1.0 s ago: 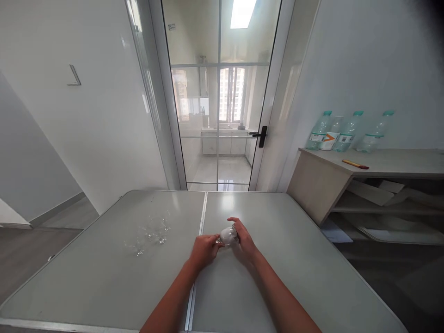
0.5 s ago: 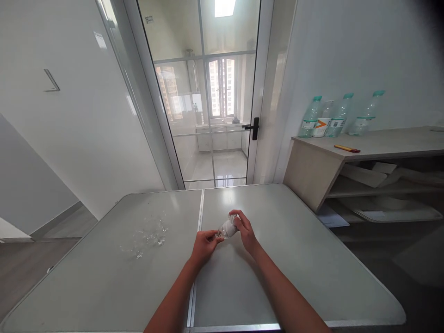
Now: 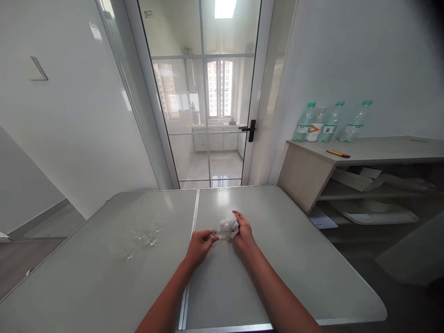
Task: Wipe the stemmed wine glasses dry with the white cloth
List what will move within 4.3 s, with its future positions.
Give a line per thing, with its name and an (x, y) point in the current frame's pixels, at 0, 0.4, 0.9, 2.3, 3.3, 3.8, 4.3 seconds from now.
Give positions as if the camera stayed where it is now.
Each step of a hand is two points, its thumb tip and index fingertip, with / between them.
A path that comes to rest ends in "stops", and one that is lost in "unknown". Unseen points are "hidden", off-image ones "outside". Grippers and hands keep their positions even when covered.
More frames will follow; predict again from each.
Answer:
white cloth: (229, 228) (231, 215) (224, 217) (208, 227) hidden hidden (216, 220)
clear stemmed wine glass: (223, 231) (220, 228) (215, 225) (212, 231) (225, 231) (216, 224) (214, 230)
left hand: (218, 237)/(218, 236) (216, 234)/(216, 233) (210, 229)/(213, 231) (215, 235)/(213, 243) (221, 241)/(219, 243) (215, 230)/(212, 240) (216, 234)/(212, 244)
right hand: (236, 213)/(233, 212) (240, 213)/(240, 214) (228, 223)/(231, 209) (218, 228)/(210, 220) unknown

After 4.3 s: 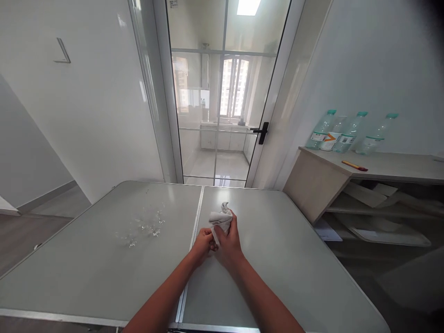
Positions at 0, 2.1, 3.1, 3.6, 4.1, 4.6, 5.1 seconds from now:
white cloth: (221, 219) hidden (226, 228) (224, 226) (228, 219) (221, 224) (222, 228)
clear stemmed wine glass: (219, 228) (213, 226) (212, 225) (208, 223) (205, 223) (211, 227) (219, 232)
left hand: (219, 233)/(215, 243) (213, 225)/(213, 216) (213, 227)/(205, 212) (211, 227)/(200, 213) (210, 227)/(199, 214) (214, 232)/(207, 217) (218, 237)/(218, 221)

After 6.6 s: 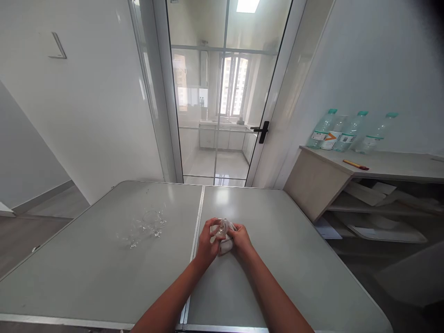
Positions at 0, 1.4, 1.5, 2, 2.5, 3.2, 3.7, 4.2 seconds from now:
white cloth: (227, 239) (221, 251) (221, 252) (236, 246) (237, 245) (219, 242) (229, 219) (224, 220)
clear stemmed wine glass: (220, 230) (214, 222) (216, 220) (234, 219) (239, 217) stops
clear stemmed wine glass: (154, 227) (154, 227) (154, 227) (154, 227) (156, 230) (185, 216) (212, 224) (214, 224)
left hand: (221, 236)/(218, 221) (217, 226)/(209, 214) (214, 224)/(203, 211) (170, 228)/(149, 219) (168, 227)/(164, 224) (180, 208)/(179, 206) (215, 232)/(214, 217) (216, 232)/(215, 217)
right hand: (223, 226)/(225, 234) (217, 243)/(211, 237) (219, 242)/(212, 233) (232, 231)/(231, 221) (234, 230)/(233, 221) (222, 233)/(218, 228) (234, 221)/(232, 215) (226, 228)/(224, 222)

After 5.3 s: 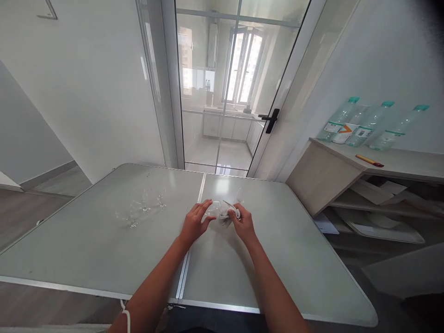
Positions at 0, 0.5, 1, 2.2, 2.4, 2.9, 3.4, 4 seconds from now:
white cloth: (227, 211) (227, 220) (230, 214) (231, 216) (234, 214) stops
clear stemmed wine glass: (214, 211) (202, 204) (214, 213) (225, 218) stops
left hand: (213, 215)/(213, 201) (205, 208)/(201, 196) (214, 217)/(215, 204) (221, 224)/(219, 217) stops
right hand: (229, 210)/(231, 214) (224, 213)/(229, 216) (231, 208)/(235, 215) (230, 218)/(229, 202) (229, 219)/(231, 207) (233, 215)/(231, 206) (237, 208)/(232, 200) (238, 208)/(233, 205)

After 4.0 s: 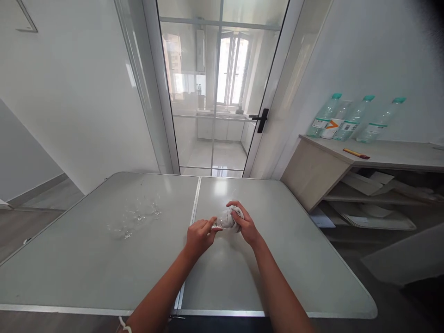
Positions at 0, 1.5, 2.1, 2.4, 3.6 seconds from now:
white cloth: (230, 218) (237, 213) (217, 226) (224, 204) (211, 238)
clear stemmed wine glass: (223, 221) (200, 208) (221, 230) (217, 216) (210, 212)
left hand: (218, 227)/(217, 219) (203, 211)/(207, 213) (214, 230)/(214, 239) (212, 218)/(216, 229) (208, 220)/(210, 228)
right hand: (232, 210)/(228, 207) (240, 209)/(242, 204) (232, 207)/(217, 217) (225, 218)/(219, 203) (208, 219)/(205, 218)

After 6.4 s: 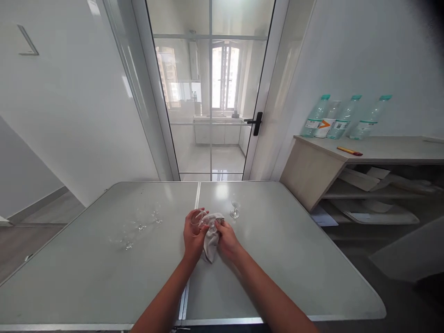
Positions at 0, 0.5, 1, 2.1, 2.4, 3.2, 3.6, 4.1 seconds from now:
white cloth: hidden (216, 247) (210, 230) (210, 240) (209, 243) (215, 235) (212, 227) (207, 238)
left hand: (207, 225)/(198, 212) (212, 230)/(201, 215) (205, 225)/(203, 212) (198, 225)/(191, 211) (208, 228)/(197, 213) (208, 224)/(197, 212) (203, 224)/(196, 211) (197, 220)/(197, 210)

